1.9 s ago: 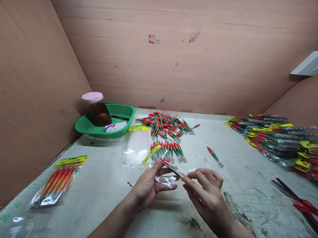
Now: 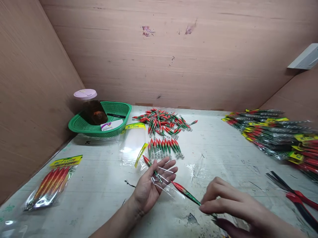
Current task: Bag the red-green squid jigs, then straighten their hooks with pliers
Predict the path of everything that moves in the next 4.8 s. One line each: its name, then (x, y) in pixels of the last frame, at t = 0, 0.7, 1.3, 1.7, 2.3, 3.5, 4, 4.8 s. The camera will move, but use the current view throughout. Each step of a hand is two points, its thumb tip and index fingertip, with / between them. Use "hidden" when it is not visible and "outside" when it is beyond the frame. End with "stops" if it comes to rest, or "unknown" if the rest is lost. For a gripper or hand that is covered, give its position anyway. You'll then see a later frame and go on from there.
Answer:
clear plastic bag with yellow header: (155, 169) (156, 170) (159, 170) (159, 172) (151, 170) (150, 164) (153, 166) (156, 166)
red-green squid jig: (151, 167) (152, 169) (155, 171) (155, 171) (149, 170) (148, 164) (150, 166) (155, 170)
red-green squid jig: (188, 194) (163, 164) (165, 165) (166, 169) (156, 168) (152, 162) (153, 163) (158, 168)
red-green squid jig: (179, 147) (179, 147) (179, 147) (179, 147) (179, 147) (178, 147) (195, 154) (163, 167)
left hand: (157, 159)/(169, 159) (160, 162)/(171, 159) (159, 163)/(174, 160) (159, 164)/(178, 164) (154, 162)/(167, 155) (147, 154)/(152, 148) (149, 156)/(155, 154) (155, 159)/(161, 158)
right hand: (218, 215)/(203, 220) (181, 175)/(178, 174) (187, 174)/(183, 176) (190, 189)/(181, 185) (181, 184)/(173, 177) (183, 156)/(178, 153) (200, 166)/(199, 163) (184, 185)/(171, 174)

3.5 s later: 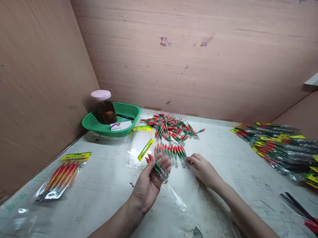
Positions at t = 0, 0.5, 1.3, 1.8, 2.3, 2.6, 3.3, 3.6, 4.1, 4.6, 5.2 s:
clear plastic bag with yellow header: (157, 169) (159, 171) (162, 172) (160, 173) stops
red-green squid jig: (155, 169) (156, 171) (161, 176) (159, 176) stops
red-green squid jig: (158, 167) (160, 168) (164, 174) (163, 173) stops
red-green squid jig: (184, 154) (203, 164) (171, 174) (170, 174) (163, 171) (163, 170) (163, 171) (164, 172) (164, 172) (162, 170) (163, 172)
red-green squid jig: (180, 153) (180, 153) (180, 153) (180, 153) (180, 153) (192, 154) (197, 149) (205, 157) (211, 166) (200, 146) (197, 148)
left hand: (155, 158)/(160, 153) (156, 160)/(162, 159) (162, 164)/(167, 163) (160, 164)/(165, 162) (161, 166)/(165, 164) (161, 167)/(164, 164) (163, 165)/(165, 163) (163, 166)/(165, 164) stops
right hand: (189, 164)/(184, 161) (209, 177)/(208, 173) (193, 195)/(179, 181) (182, 188)/(180, 172) (207, 178)/(202, 173) (185, 161)/(184, 160) (199, 161)/(197, 158) (210, 184)/(209, 178) (216, 195)/(216, 189) (207, 160)/(203, 159) (195, 158)/(193, 157)

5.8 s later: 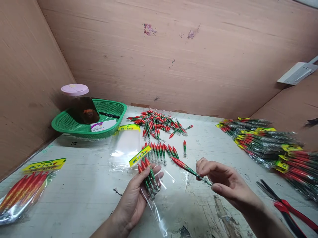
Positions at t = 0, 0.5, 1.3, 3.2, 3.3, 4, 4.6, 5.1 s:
clear plastic bag with yellow header: (150, 175) (147, 175) (149, 177) (148, 176) (149, 177) (154, 179) (172, 203) (172, 201)
red-green squid jig: (145, 180) (143, 179) (145, 182) (144, 183) (144, 185) (147, 188) hidden hidden
red-green squid jig: (149, 177) (147, 176) (149, 179) (147, 179) (147, 181) (151, 184) hidden hidden
red-green squid jig: (152, 173) (150, 172) (153, 169) (150, 174) (150, 176) (155, 180) hidden hidden
red-green squid jig: (185, 147) (185, 147) (185, 147) (179, 207) (168, 191) (164, 178) hidden hidden
red-green squid jig: (185, 167) (175, 200) (160, 170) (153, 170) (153, 173) (158, 178) hidden hidden
left hand: (150, 168)/(153, 166) (148, 167)/(151, 164) (151, 169)/(153, 163) (150, 168)/(154, 164) (152, 169)/(155, 165) (157, 173)/(160, 168) outside/(185, 197) (178, 237)/(183, 197)
right hand: (215, 187)/(202, 177) (193, 230)/(187, 227) (177, 189)/(174, 190) outside/(185, 236) (186, 214)/(172, 205) (182, 192)/(178, 190) (192, 230)/(186, 232) (187, 226)/(185, 230)

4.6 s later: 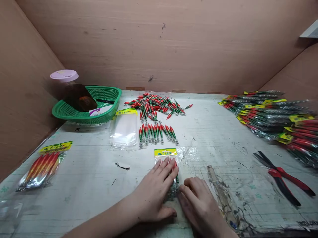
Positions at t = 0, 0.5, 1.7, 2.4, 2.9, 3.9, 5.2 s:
left hand: (172, 211)/(179, 168) (172, 197)/(177, 168) (150, 203)/(157, 184) (155, 202)/(162, 208) (164, 215)/(162, 204) (151, 211)/(166, 201) (154, 196)/(158, 205)
right hand: (183, 191)/(178, 192) (179, 189)/(178, 191) (248, 195)/(246, 183) (189, 198)/(184, 205) (186, 212)/(182, 201) (196, 210)/(184, 206) (184, 192)/(183, 200)

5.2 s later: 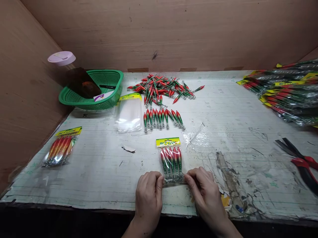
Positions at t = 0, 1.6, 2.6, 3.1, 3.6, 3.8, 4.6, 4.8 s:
clear plastic bag with yellow header: (171, 161) outside hidden hidden hidden hidden hidden hidden
clear plastic bag with yellow header: (129, 113) (129, 113) (133, 116) (132, 111) (146, 122) (142, 123) (152, 129) (153, 128)
red-green squid jig: (180, 118) (180, 118) (180, 118) (180, 118) (180, 118) (181, 119) (155, 134) (157, 125)
right hand: (188, 175)/(187, 183) outside unknown

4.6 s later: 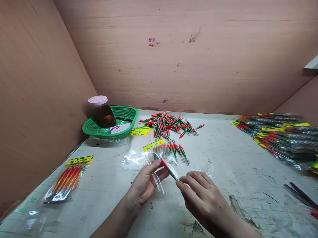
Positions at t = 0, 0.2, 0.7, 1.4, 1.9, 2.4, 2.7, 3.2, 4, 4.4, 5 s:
clear plastic bag with yellow header: (159, 162) (160, 161) (158, 160) (153, 164) (153, 163) (159, 163) (158, 165) (152, 162) (156, 163) (149, 161) (153, 163)
red-green squid jig: (169, 171) (171, 161) (158, 161) (151, 165) (151, 164) (156, 166) (156, 166) (148, 162) (153, 166) (144, 161) (149, 166)
red-green squid jig: (183, 153) (183, 153) (183, 153) (183, 153) (194, 155) (164, 164) (160, 162) (151, 159) (156, 162) (147, 158) (151, 162)
red-green squid jig: (178, 151) (178, 151) (178, 151) (178, 151) (178, 151) (178, 151) (178, 151) (180, 150) (161, 157) (149, 154) (153, 158)
red-green squid jig: (174, 152) (174, 152) (174, 152) (174, 152) (174, 152) (174, 152) (174, 152) (174, 152) (174, 152) (174, 152) (182, 178)
left hand: (160, 161)/(161, 161) (164, 160)/(167, 158) (163, 161)/(169, 157) (153, 156)/(158, 151) (153, 157)/(159, 155) (160, 159)/(168, 156) (161, 159)/(168, 156) (152, 155)/(159, 150) (159, 158)/(166, 156) (151, 154)/(156, 148) (157, 156)/(161, 152)
right hand: (185, 188)/(176, 187) (184, 186)/(174, 178) (178, 177)/(169, 174) (190, 164)/(185, 159) (207, 176)/(203, 170) (181, 184)/(171, 179) (181, 174)/(174, 169) (187, 159)/(183, 159) (178, 173)/(170, 171) (181, 158)/(178, 156) (208, 199)/(199, 195)

